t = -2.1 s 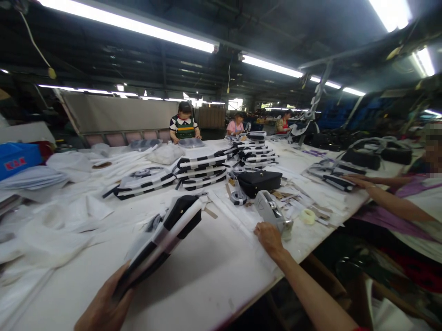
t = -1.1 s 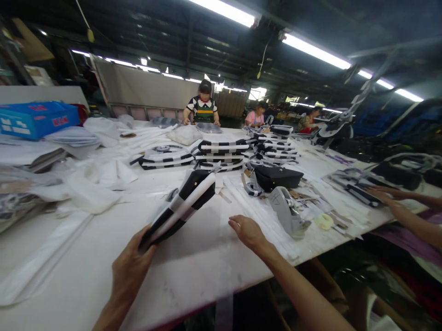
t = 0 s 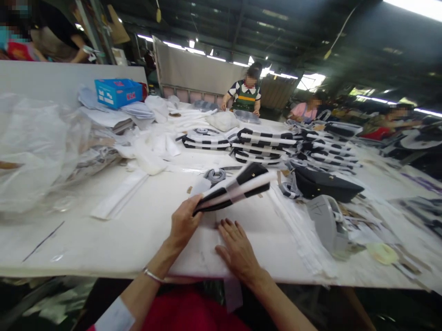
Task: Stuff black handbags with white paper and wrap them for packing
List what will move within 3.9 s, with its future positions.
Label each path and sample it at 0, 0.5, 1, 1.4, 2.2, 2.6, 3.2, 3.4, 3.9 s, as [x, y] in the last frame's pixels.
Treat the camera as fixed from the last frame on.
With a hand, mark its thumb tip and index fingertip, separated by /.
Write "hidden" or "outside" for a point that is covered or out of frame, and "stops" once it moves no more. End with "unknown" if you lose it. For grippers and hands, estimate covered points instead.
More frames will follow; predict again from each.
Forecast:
black handbag wrapped in white paper: [231, 188] [226, 206] [224, 207] [222, 203] [226, 205] [229, 206] [232, 207] stops
left hand: [197, 210]/[201, 196] [211, 223]/[220, 215] [210, 223]/[221, 214] [211, 222]/[220, 213] [214, 224]/[222, 216] stops
right hand: [219, 249]/[216, 230] [238, 190]/[235, 192] [219, 188]/[223, 185] [213, 182]/[218, 175] [218, 180]/[219, 181] [224, 181]/[225, 182] [218, 186]/[219, 185] [220, 188]/[220, 191] [225, 197]/[220, 196]

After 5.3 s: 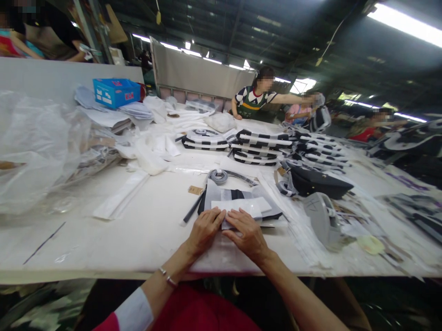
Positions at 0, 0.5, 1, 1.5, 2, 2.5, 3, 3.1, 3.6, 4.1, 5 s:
translucent wrapping strip: [228, 224] [227, 231] [227, 236] [223, 248] [221, 248] [221, 243] [223, 243] [222, 239] [227, 220] [229, 221] [230, 226]
right hand: [226, 229]/[224, 218] [229, 220]/[226, 219] [231, 225]/[225, 221] [235, 275]/[229, 251] [236, 259]/[232, 261] [235, 247]/[227, 246] [234, 257]/[224, 248] [236, 250]/[225, 241] [235, 224]/[228, 224] [235, 221]/[229, 219] [234, 224]/[230, 225]

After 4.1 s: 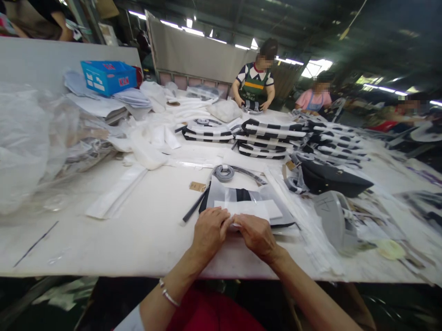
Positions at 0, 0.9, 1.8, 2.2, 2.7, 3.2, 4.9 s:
translucent wrapping strip: [232, 219] [233, 218] [231, 205] [231, 208] [230, 205] [229, 207] [235, 204]
left hand: [229, 219]/[230, 216] [229, 221]/[230, 216] [226, 214]/[227, 219] [224, 214]/[225, 218] [226, 213]/[227, 211] [227, 231]/[236, 219] [236, 231]/[237, 217]
right hand: [239, 225]/[232, 222] [238, 231]/[233, 232] [234, 201]/[233, 206] [232, 211]/[233, 213] [228, 210]/[227, 212] [229, 208]/[230, 213] [359, 218]/[355, 221]

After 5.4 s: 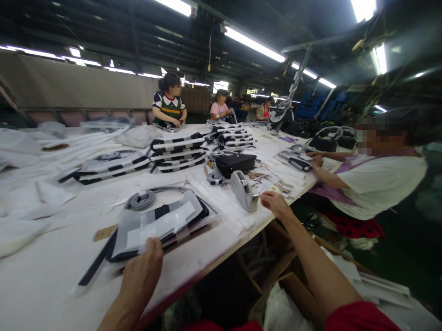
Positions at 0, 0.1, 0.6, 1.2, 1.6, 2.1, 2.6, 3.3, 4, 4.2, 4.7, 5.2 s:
black handbag wrapped in white paper: [160, 222] [160, 224] [164, 223] [165, 225] [162, 228] [164, 228] [164, 227] [158, 226] [161, 224] [160, 223] [160, 218] [159, 212]
translucent wrapping strip: [148, 230] [147, 231] [149, 233] [150, 245] [150, 242] [149, 246] [149, 245] [146, 237] hidden hidden hidden hidden
piece of clear tape: [258, 196] [256, 197] [249, 203] [133, 239] [136, 235] [139, 243] [143, 240] hidden hidden hidden hidden hidden
left hand: [146, 255]/[152, 243] [147, 257]/[152, 242] [143, 271]/[156, 242] [150, 271]/[160, 243] [141, 275]/[156, 242] [140, 275]/[157, 242] [142, 272]/[156, 242] [139, 272]/[155, 242] [153, 246]/[150, 224] [157, 251]/[156, 225] [158, 237]/[166, 221] [148, 234]/[162, 210]

